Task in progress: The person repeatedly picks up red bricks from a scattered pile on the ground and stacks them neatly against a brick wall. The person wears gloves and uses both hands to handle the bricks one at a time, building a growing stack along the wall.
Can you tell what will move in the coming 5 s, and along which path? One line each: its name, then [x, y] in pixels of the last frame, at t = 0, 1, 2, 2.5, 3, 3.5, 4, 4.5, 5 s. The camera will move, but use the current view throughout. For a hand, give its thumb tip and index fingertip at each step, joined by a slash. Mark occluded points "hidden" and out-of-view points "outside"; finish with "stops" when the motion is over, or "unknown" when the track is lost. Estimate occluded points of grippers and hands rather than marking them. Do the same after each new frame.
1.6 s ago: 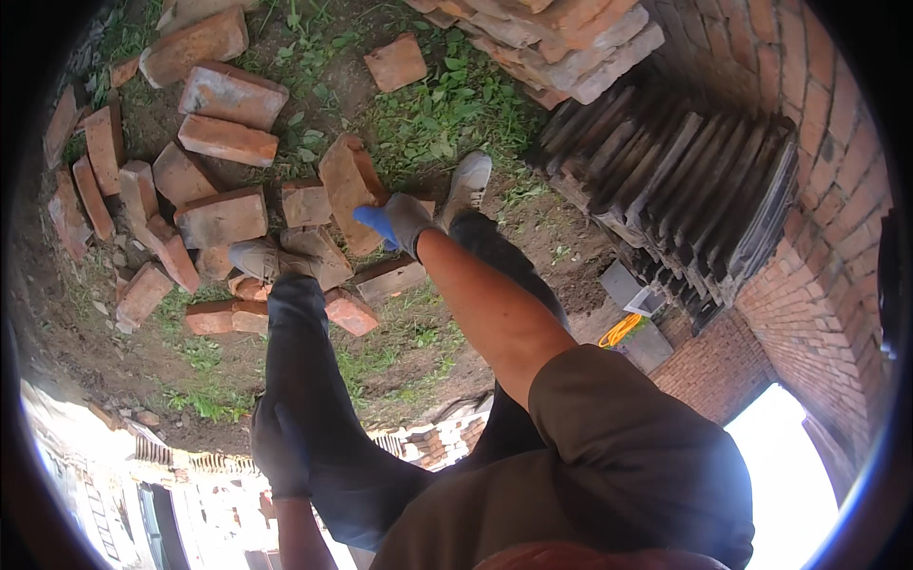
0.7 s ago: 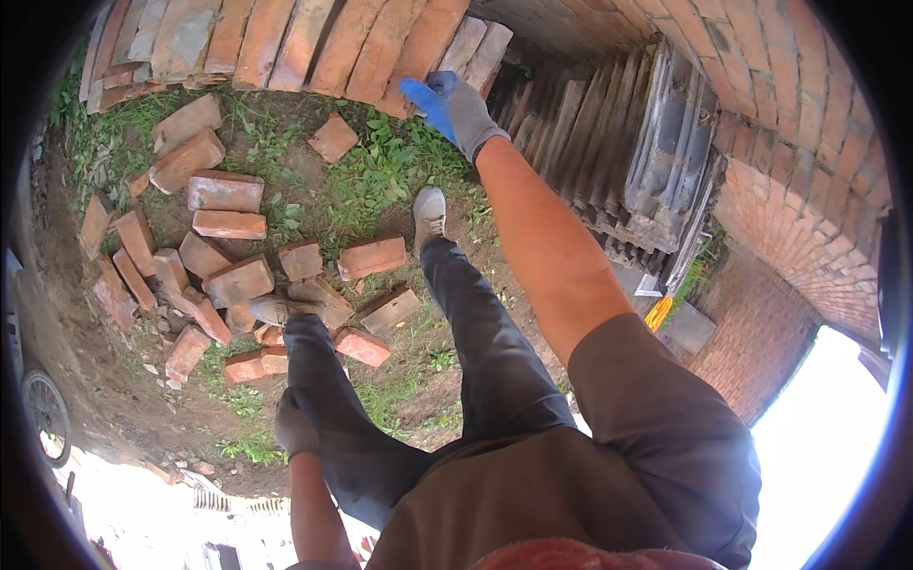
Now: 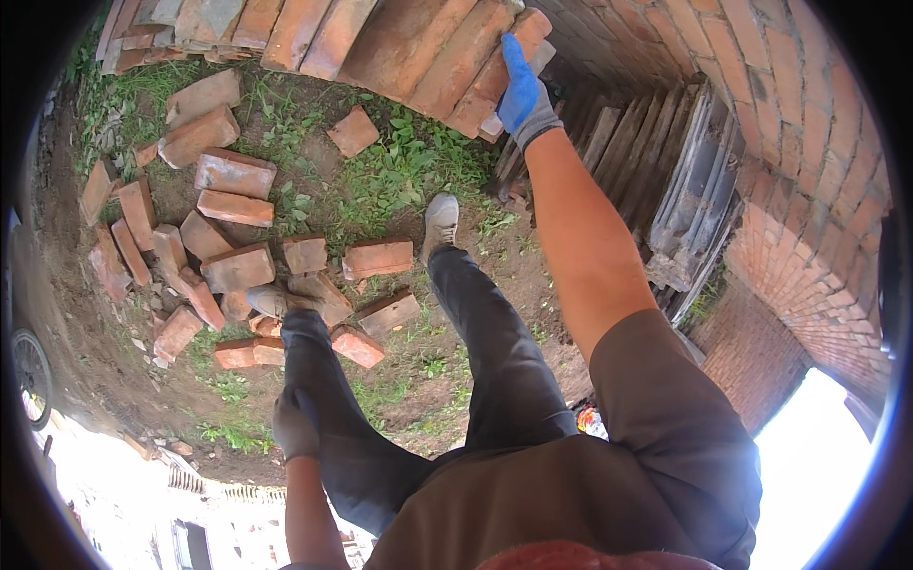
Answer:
red brick: [496, 74] [452, 61] [465, 53] stops
pair of red bricks: [235, 187] [235, 187] [235, 187] [235, 187] [241, 200] [228, 214] [219, 203] [351, 250] [425, 319]
left hand: [298, 392]/[293, 389] [289, 387]/[284, 385] [292, 389]/[288, 389] [269, 405]/[266, 398] [254, 421]/[251, 412] [252, 426]/[250, 416] [261, 425]/[261, 418] [274, 415]/[272, 406] [356, 387]/[336, 367]
right hand: [506, 38]/[493, 36] [475, 28]/[466, 27] [458, 126]/[441, 133] [278, 187]/[303, 147] [225, 189]/[229, 165] [237, 241]/[225, 198] [239, 238]/[230, 185] [337, 267]/[366, 208] [421, 357]/[464, 282]

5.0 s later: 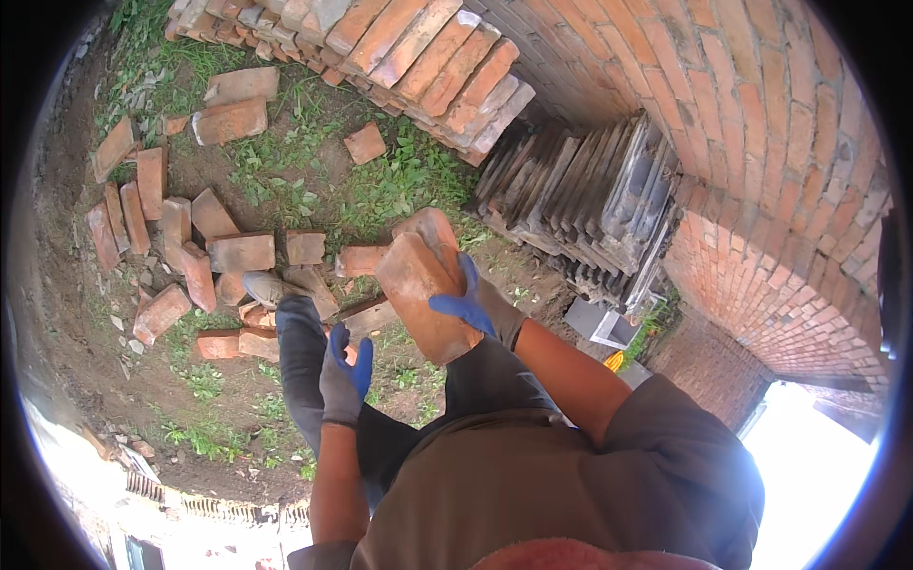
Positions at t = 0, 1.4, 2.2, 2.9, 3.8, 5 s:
pair of red bricks: [428, 285] [498, 236] [507, 104] stops
left hand: [364, 342]/[343, 328] [474, 228]/[461, 227] [386, 336]/[380, 326] [397, 328]/[391, 324] [389, 333]/[381, 331] [357, 366]/[346, 353]
right hand: [432, 303]/[461, 257] [515, 231]/[507, 218] [488, 100]/[524, 110] [523, 125]/[501, 133] [512, 133]/[478, 124] [532, 266]/[531, 265]

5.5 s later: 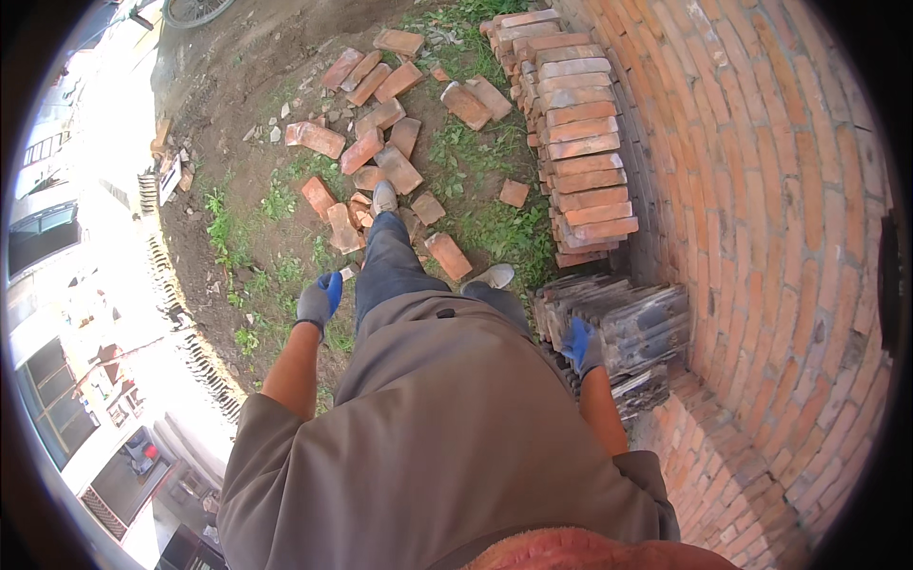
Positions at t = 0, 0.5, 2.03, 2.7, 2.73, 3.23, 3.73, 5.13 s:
left hand: [335, 273]/[334, 281] [352, 271]/[342, 279] [344, 268]/[335, 268] [360, 266]/[348, 268] [359, 266]/[347, 267] [402, 206]/[389, 209] [432, 132]/[419, 139] [516, 103]/[487, 106]
right hand: [574, 317]/[570, 321] [580, 331]/[574, 334] [570, 324]/[563, 326] [562, 337]/[554, 339] [561, 336]/[553, 338] [574, 340]/[565, 340] [580, 321]/[571, 325] [556, 341]/[532, 347]

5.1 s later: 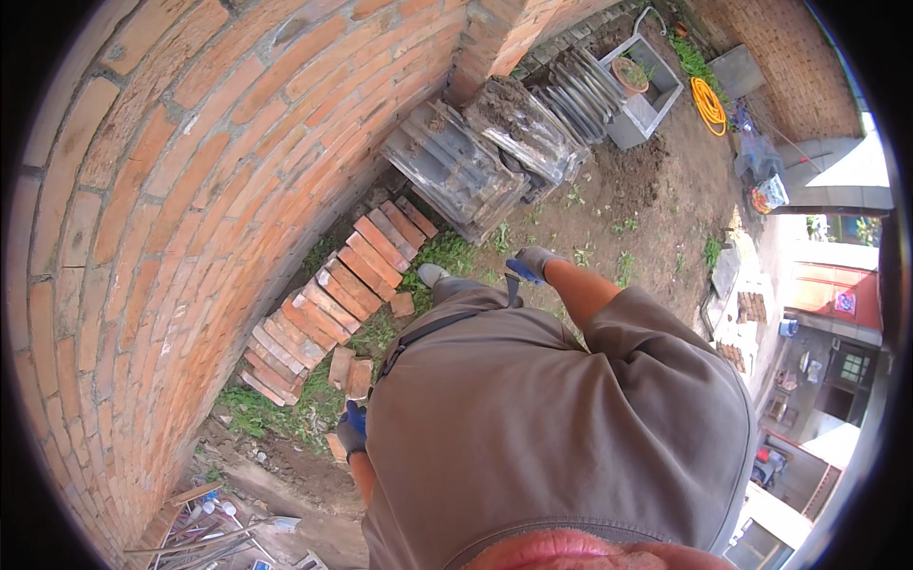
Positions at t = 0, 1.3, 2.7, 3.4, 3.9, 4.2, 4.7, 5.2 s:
left hand: [348, 400]/[363, 411] [375, 411]/[384, 426] [498, 428]/[507, 422] [452, 503]/[463, 493] [469, 472]/[481, 462] [420, 500]/[429, 491] [354, 533]/[364, 525] [342, 521]/[350, 512]
right hand: [506, 260]/[521, 272] [487, 252]/[501, 263] [90, 229]/[105, 213] [73, 225]/[84, 215] [103, 251]/[110, 243] [276, 369]/[283, 364] [173, 437]/[174, 431] [220, 497]/[219, 489]

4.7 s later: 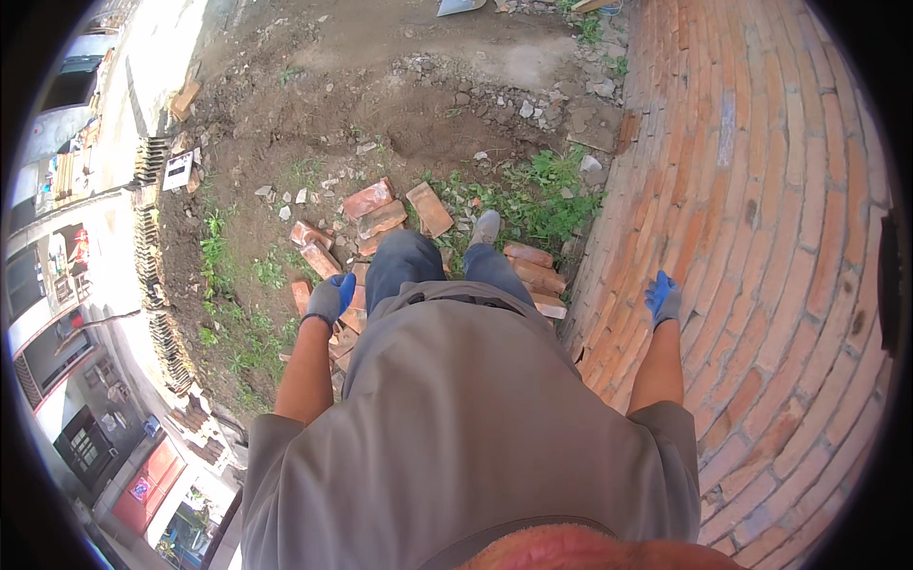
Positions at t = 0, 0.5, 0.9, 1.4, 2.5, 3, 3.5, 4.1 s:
left hand: [352, 275]/[348, 286] [375, 259]/[375, 266] [339, 167]/[347, 181] [385, 188]/[405, 203] [449, 200]/[466, 195] [439, 198]/[452, 190] [475, 193]/[481, 188] [506, 163]/[512, 169]
right hand: [657, 270]/[654, 276] [584, 167]/[587, 173] [552, 76]/[556, 86] outside/[503, 0] [295, 78]/[303, 74] [270, 186]/[276, 179] [334, 173]/[333, 168] [415, 211]/[400, 211]

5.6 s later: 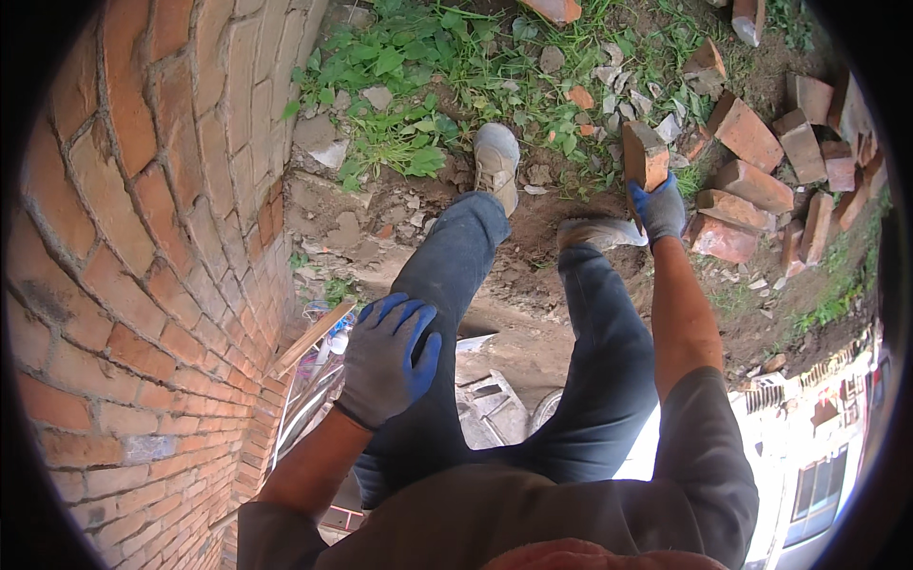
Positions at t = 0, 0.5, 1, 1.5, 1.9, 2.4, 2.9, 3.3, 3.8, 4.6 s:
orange-brown brick: [645, 157] [539, 72] outside [487, 8] stops
pair of reddish-brown bricks: [745, 198] [745, 198] [745, 198] [745, 198] [741, 193] [730, 191] [726, 194] [723, 206] [722, 208] [692, 203]
left hand: [434, 336]/[428, 309] [444, 340]/[440, 316] [437, 334]/[431, 310] [453, 327]/[454, 306] [470, 321]/[475, 299] [496, 329]/[502, 308] [494, 336]/[495, 313] [496, 333]/[499, 308] [513, 330]/[517, 301] [483, 346]/[477, 321]
right hand: [632, 180]/[660, 173] [553, 115]/[583, 90] [486, 16]/outside [666, 167]/[681, 163] [744, 215]/[774, 197] [746, 215]/[762, 180] [746, 213]/[759, 181] [736, 232]/[758, 203] [744, 235]/[757, 197] [699, 238]/[733, 202]

